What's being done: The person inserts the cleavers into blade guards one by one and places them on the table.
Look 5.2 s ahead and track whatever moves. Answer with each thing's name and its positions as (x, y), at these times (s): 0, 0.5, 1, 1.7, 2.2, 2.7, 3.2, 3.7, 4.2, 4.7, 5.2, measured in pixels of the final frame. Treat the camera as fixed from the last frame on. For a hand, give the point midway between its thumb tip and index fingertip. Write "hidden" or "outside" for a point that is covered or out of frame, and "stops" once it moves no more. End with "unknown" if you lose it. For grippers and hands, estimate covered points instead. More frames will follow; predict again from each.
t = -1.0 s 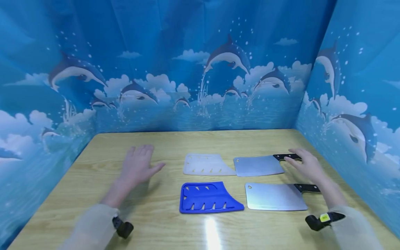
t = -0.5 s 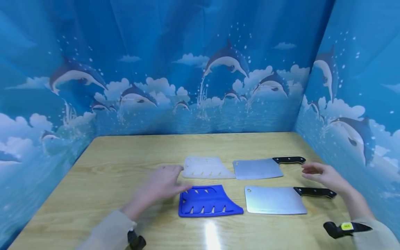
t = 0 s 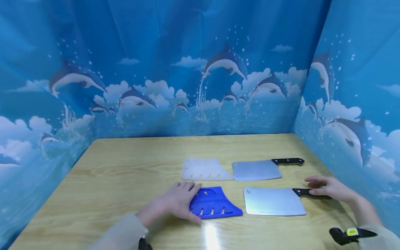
blue blade guard: (206, 203) (206, 203) (205, 204) (202, 199) (199, 194) (195, 194) (195, 193) (194, 194) (193, 191) (192, 186) (185, 187)
black-handled steel cleaver: (281, 201) (280, 201) (280, 200) (278, 199) (271, 192) (261, 183) (249, 178) (248, 177) (243, 174) (240, 171) (238, 185)
left hand: (201, 202) (205, 204) (202, 204) (195, 199) (192, 195) (189, 194) (189, 194) (188, 194) (186, 192) (184, 186) (177, 188)
right hand: (308, 186) (302, 191) (300, 193) (300, 195) (294, 189) (284, 179) (273, 174) (272, 172) (268, 170) (263, 170) (260, 177)

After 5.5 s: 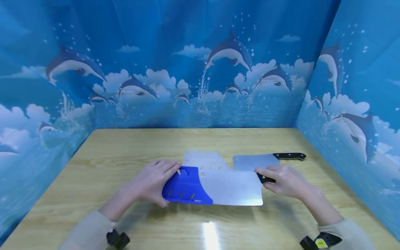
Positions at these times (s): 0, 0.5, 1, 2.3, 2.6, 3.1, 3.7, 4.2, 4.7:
blue blade guard: (183, 185) (184, 187) (186, 191) (187, 198) (192, 200) (195, 198) (208, 192) (210, 192) (217, 197)
black-handled steel cleaver: (237, 187) (236, 188) (238, 191) (240, 199) (233, 199) (227, 196) (214, 189) (217, 190) (224, 195)
left hand: (175, 184) (175, 186) (176, 189) (181, 197) (187, 200) (191, 198) (203, 192) (204, 192) (205, 195)
right hand: (258, 176) (258, 178) (258, 180) (258, 189) (253, 190) (246, 189) (233, 182) (237, 182) (248, 186)

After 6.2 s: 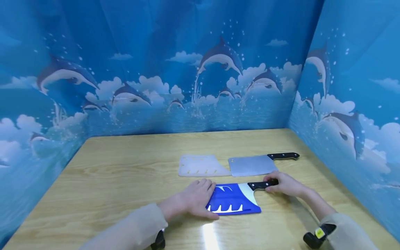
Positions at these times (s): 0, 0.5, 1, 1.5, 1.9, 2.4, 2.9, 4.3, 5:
translucent white blade guard: (200, 166) (200, 166) (200, 166) (201, 167) (202, 168) (197, 169) (177, 163) (185, 174) (186, 175)
black-handled steel cleaver: (258, 165) (258, 165) (258, 165) (258, 165) (258, 165) (255, 161) (254, 161) (239, 160) (233, 161)
left hand: (217, 200) (202, 179) (192, 165) (198, 168) (201, 168) (190, 169) (167, 165) (177, 175) (178, 176)
right hand: (263, 187) (271, 173) (283, 155) (283, 153) (278, 157) (279, 160) (276, 161) (262, 161) (258, 162)

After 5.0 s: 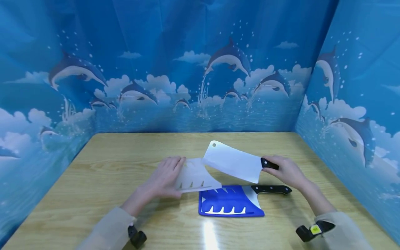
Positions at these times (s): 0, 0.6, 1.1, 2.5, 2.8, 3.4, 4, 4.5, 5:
translucent white blade guard: (192, 175) (192, 177) (190, 182) (186, 189) (184, 191) (196, 190) (204, 185) (205, 186) (212, 185)
black-handled steel cleaver: (239, 162) (239, 171) (238, 182) (236, 193) (236, 195) (223, 190) (211, 184) (213, 185) (220, 184)
left hand: (183, 176) (183, 177) (182, 182) (179, 188) (177, 190) (185, 190) (196, 184) (197, 186) (196, 181)
right hand: (263, 164) (260, 168) (264, 175) (256, 184) (256, 185) (245, 182) (229, 177) (231, 179) (241, 178)

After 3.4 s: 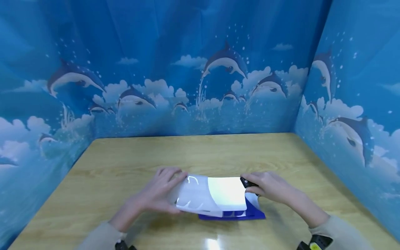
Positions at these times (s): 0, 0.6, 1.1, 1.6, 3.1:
translucent white blade guard: (194, 194) (203, 188) (204, 189) (211, 188) (227, 164)
black-handled steel cleaver: (222, 193) (210, 187) (212, 188) (219, 186) (234, 163)
left hand: (183, 193) (195, 187) (196, 189) (195, 184) (215, 164)
right hand: (244, 185) (228, 179) (230, 182) (240, 180) (274, 156)

